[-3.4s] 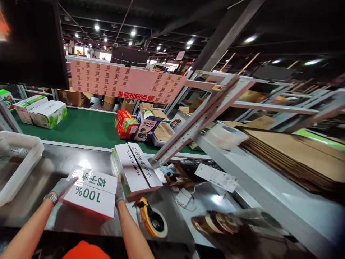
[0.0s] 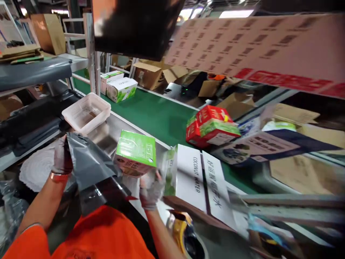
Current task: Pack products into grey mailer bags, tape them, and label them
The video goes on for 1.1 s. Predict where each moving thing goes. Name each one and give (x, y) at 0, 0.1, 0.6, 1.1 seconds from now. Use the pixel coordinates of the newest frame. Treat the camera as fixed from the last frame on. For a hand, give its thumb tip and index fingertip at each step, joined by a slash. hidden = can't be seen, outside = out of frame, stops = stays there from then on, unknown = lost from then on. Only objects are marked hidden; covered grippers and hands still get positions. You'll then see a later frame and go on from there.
grey mailer bag: hidden (95, 181) (105, 192) (102, 189)
right hand: (141, 176)/(155, 168) (135, 191)/(137, 176) (136, 216)/(138, 194) (128, 194)/(123, 191)

